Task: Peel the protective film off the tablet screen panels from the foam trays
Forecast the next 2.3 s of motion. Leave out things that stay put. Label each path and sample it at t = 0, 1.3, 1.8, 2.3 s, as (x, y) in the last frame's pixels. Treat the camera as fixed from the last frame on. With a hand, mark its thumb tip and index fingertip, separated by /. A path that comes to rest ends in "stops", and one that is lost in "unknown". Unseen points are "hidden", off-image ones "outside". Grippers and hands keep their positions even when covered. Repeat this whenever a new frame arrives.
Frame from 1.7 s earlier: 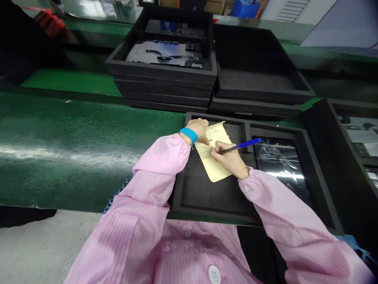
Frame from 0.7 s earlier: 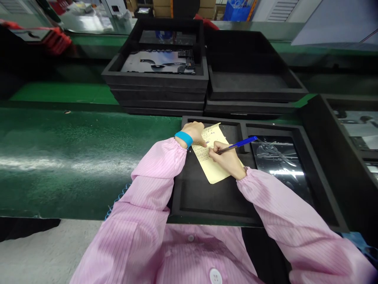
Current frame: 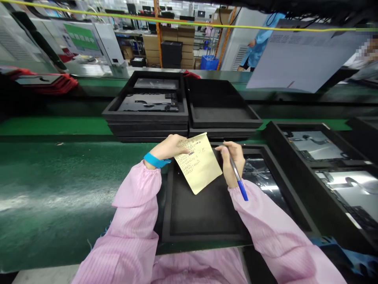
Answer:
yellow paper note: (198, 163) hidden outside outside
left hand: (191, 152)/(190, 150) (174, 140)/(174, 130) outside/(225, 259) unknown

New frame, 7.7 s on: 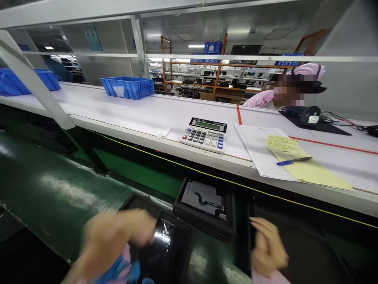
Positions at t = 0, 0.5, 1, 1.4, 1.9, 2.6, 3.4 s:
stack of foam trays holding panels: (206, 204) (206, 208) (207, 213) (195, 200) hidden hidden hidden
stack of red sleeves with panels: hidden hidden hidden (169, 147) (176, 147) (184, 146) (186, 146)

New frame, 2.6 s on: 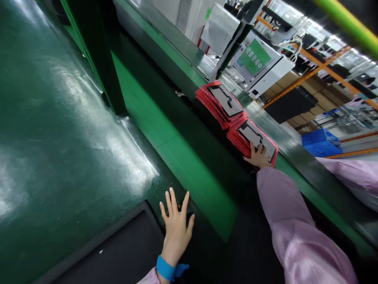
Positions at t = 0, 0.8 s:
stack of red sleeves with panels: (254, 142) (261, 146)
right hand: (241, 154)/(251, 142) (251, 153)/(259, 145)

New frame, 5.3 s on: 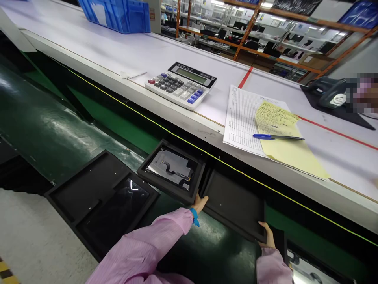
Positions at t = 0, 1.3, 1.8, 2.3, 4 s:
black foam tray with one dark screen: (102, 204) (102, 204) (102, 204) (102, 204) (85, 210)
stack of empty black foam trays: (235, 202) (236, 201) (235, 208) (240, 210) (232, 204)

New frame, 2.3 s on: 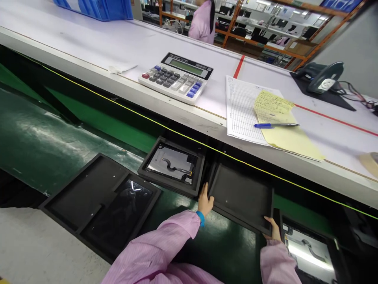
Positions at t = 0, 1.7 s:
black foam tray with one dark screen: (102, 205) (87, 217)
stack of empty black foam trays: (241, 196) (233, 192)
left hand: (214, 194)/(210, 184) (67, 228)/(65, 225)
right hand: (264, 209)/(262, 209) (127, 218)/(129, 218)

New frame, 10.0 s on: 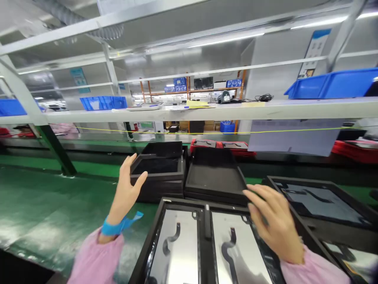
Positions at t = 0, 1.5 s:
black foam tray with two silver panels: (208, 245) (204, 257)
left hand: (141, 170)/(129, 160) (134, 176)/(132, 176)
right hand: (246, 205)/(239, 195) (214, 228)/(208, 219)

